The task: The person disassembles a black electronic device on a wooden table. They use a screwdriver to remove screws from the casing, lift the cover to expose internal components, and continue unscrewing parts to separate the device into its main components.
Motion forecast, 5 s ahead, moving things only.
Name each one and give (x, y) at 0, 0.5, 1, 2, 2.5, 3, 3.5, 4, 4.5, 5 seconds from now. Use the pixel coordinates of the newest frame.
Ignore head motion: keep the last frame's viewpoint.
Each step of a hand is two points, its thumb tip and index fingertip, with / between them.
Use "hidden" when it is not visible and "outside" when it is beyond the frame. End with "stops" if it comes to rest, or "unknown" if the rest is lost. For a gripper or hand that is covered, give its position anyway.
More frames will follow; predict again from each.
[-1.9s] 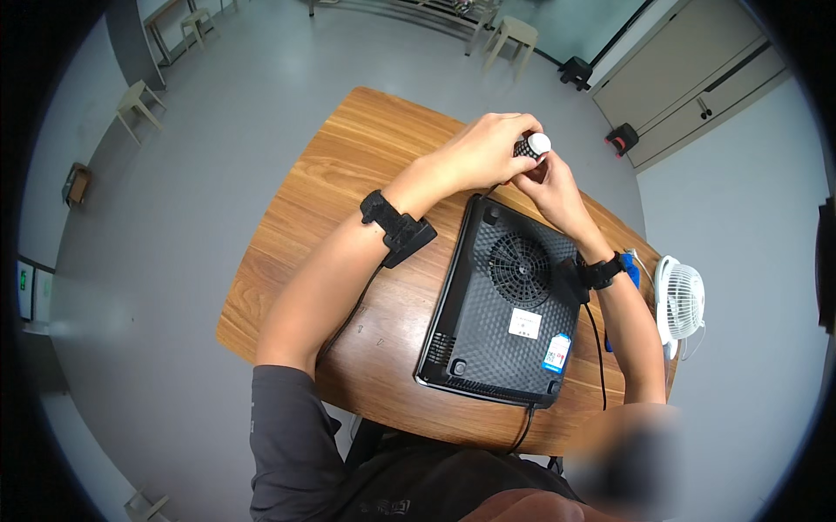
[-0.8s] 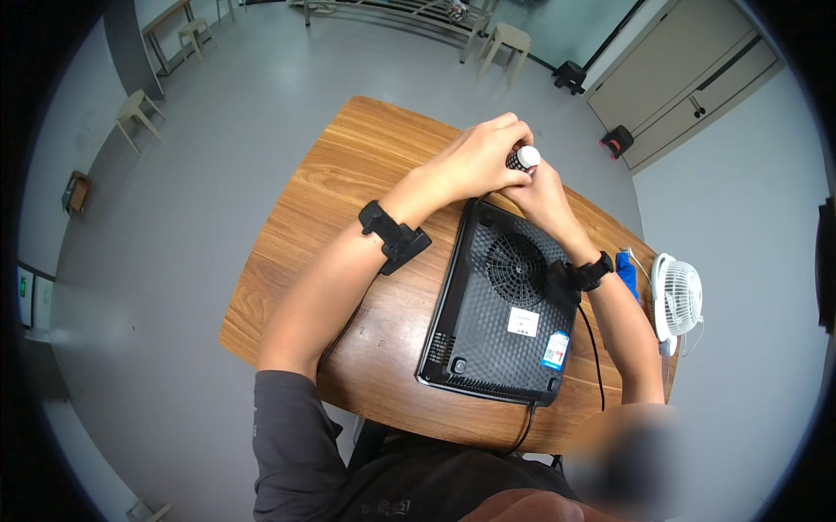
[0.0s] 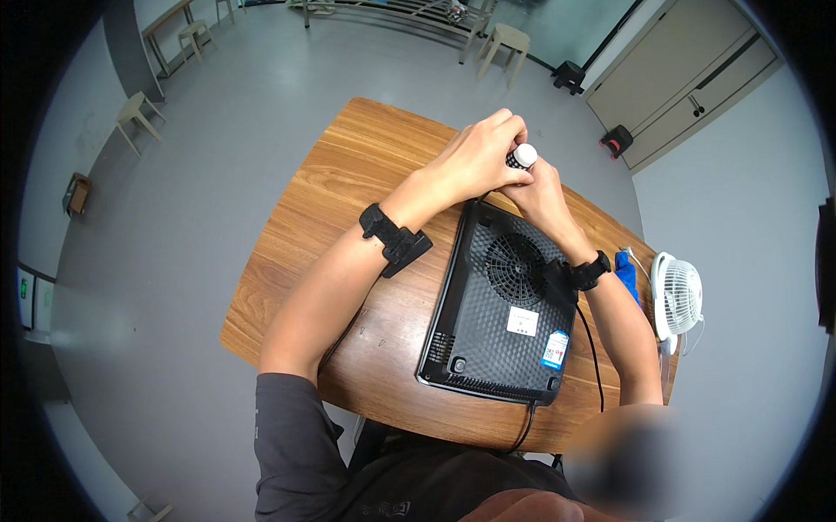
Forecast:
red and black screwdriver with white cap: (516, 161) (512, 163) (516, 160) (515, 173) (505, 171) stops
left hand: (525, 176)/(518, 144) (520, 175)/(519, 147) (521, 171)/(517, 141) (520, 155)/(501, 144) (465, 182)/(470, 183) (475, 192)/(477, 186) (470, 189)/(472, 188) (474, 191)/(474, 186) (474, 191)/(476, 190) (493, 154)/(514, 148)

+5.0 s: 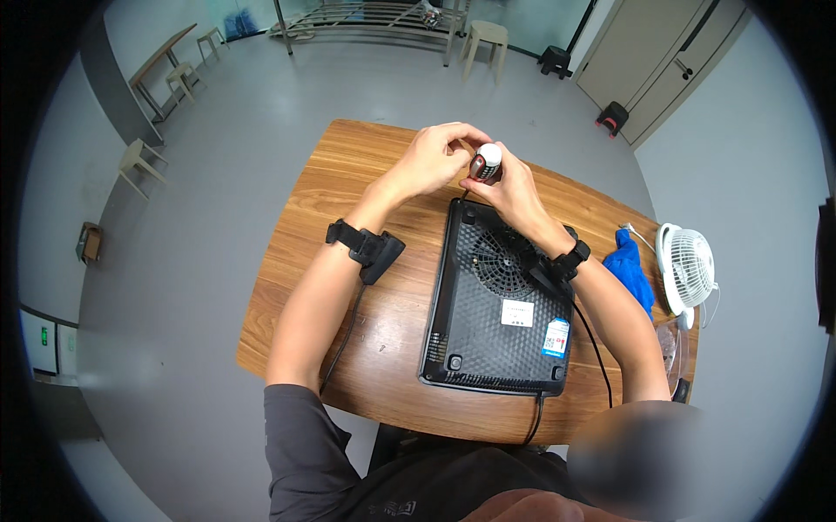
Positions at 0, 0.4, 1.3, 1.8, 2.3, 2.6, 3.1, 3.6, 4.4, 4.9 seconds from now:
red and black screwdriver with white cap: (482, 167) (480, 164) (482, 159) (489, 161) (483, 169) (479, 167) (474, 168) (481, 166) (437, 215) (380, 287)
small metal screw: hidden hidden hidden hidden hidden hidden hidden hidden (410, 246) (373, 308)
left hand: (463, 152)/(483, 143) (490, 170)/(493, 141) (498, 169)/(487, 142) (501, 170)/(486, 148) (451, 158)/(452, 157) (456, 187)/(461, 187) (462, 188)/(462, 188) (464, 189)/(466, 185) (413, 224)/(419, 230) (363, 295)/(380, 299)
right hand: (464, 181)/(481, 161) (466, 179)/(476, 152) (471, 184)/(485, 170) (474, 178)/(482, 152) (472, 180)/(482, 167) (470, 179)/(480, 167) (464, 182)/(472, 166) (467, 182)/(477, 167) (419, 217)/(427, 192) (363, 287)/(371, 259)

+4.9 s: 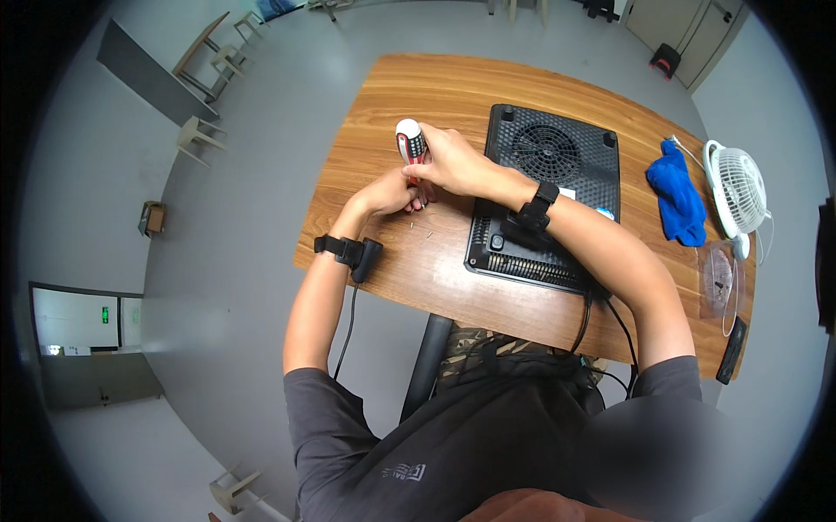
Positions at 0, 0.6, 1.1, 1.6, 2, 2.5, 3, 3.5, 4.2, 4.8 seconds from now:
red and black screwdriver with white cap: (415, 155) (448, 139) (662, 170) (657, 223) (650, 231) (646, 240) stops
black induction cooker body: (547, 191) (547, 191) (547, 191) (547, 191) (547, 191) (547, 191) (554, 193) (556, 194) (568, 189) (550, 190)
left hand: (413, 194)/(430, 198) (421, 206)/(429, 197) (443, 184)/(442, 177) (521, 188)/(491, 163) (522, 198)/(494, 162) (517, 207)/(493, 171) (514, 206)/(495, 171) (515, 206)/(495, 170) (547, 194)/(519, 162) (636, 207)/(589, 102)
right hand: (406, 170)/(414, 147) (424, 137)/(441, 120) (632, 130)/(641, 136) (644, 191)/(663, 184) (635, 197)/(651, 189) (614, 149)/(634, 149) (597, 132)/(604, 120) (599, 130)/(606, 122) (602, 93)/(612, 78) (570, 57)/(584, 39)

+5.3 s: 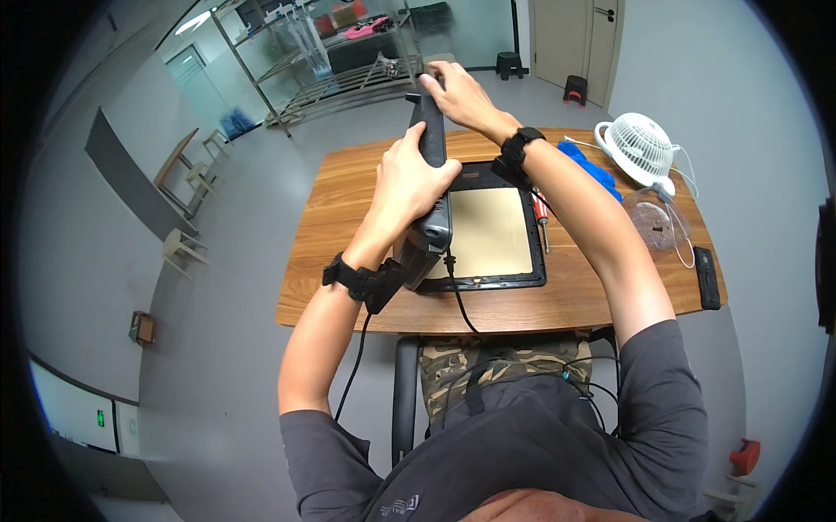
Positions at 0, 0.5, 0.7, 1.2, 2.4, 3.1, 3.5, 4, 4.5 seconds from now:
black induction cooker body: (425, 189) (397, 185) (382, 190) (363, 192) (468, 214) (470, 221) stops
black power cord: (460, 299) (460, 299) (460, 299) (460, 299) (460, 299) (460, 299) (460, 299) (483, 293) (495, 278)
left hand: (451, 162)/(417, 126) (405, 169)/(382, 131) (384, 178)/(364, 140) (331, 188)/(315, 152) (409, 228)/(420, 211) (406, 226)/(405, 217) (409, 227)/(405, 214) (463, 274)/(439, 279) (422, 257)/(434, 268)
right hand: (424, 78)/(432, 63) (411, 166)/(420, 179) (397, 179)/(408, 195) (398, 175)/(405, 191) (518, 175)/(528, 178) (521, 184)/(530, 185) stops

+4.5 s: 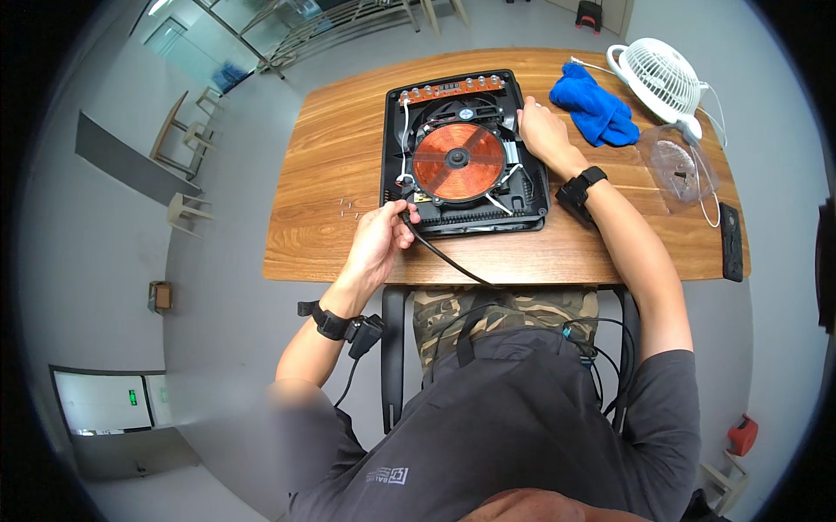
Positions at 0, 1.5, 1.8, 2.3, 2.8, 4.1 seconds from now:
black power cord: (436, 252) (480, 213) (496, 224) (515, 202) (492, 263) (390, 256)
left hand: (399, 199)/(413, 210) (420, 183)/(427, 178) (416, 184)/(427, 180) (416, 192)/(425, 174) (389, 196)/(384, 187) (399, 214)/(373, 228)
right hand: (518, 111)/(529, 110) (491, 110)/(505, 107) (439, 192)/(458, 202) (433, 183)/(455, 178) (399, 204)/(424, 217) (396, 276)/(413, 276)

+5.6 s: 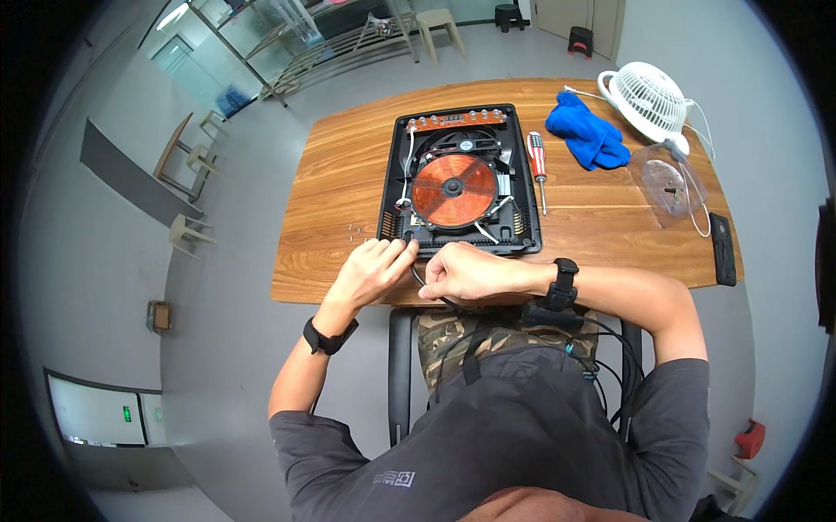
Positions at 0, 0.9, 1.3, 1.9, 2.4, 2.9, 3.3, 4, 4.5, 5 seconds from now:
red and black screwdriver with white cap: (538, 163) (538, 163) (538, 163) (538, 163) (538, 163) (538, 163) (538, 163) (536, 164) (539, 89) (407, 155)
black power cord: (419, 278) (436, 289) (427, 281) (431, 280) (430, 265) (443, 294) (439, 285) stops
left hand: (407, 260)/(409, 248) (419, 245)/(404, 262) (411, 267)/(412, 255) (426, 253)/(414, 261) (427, 279)/(432, 270) (425, 285)/(433, 271) (397, 236)/(398, 218) (390, 227)/(383, 211) (390, 211)/(381, 204) (420, 193)/(419, 181)
right hand: (424, 294)/(446, 295) (417, 280)/(421, 303) (422, 293)/(440, 307) (430, 304)/(453, 288) (439, 303)/(458, 290) (451, 272)/(470, 266) (522, 149)/(541, 155) (525, 154)/(541, 140) (527, 88)/(541, 69) (399, 159)/(406, 122)

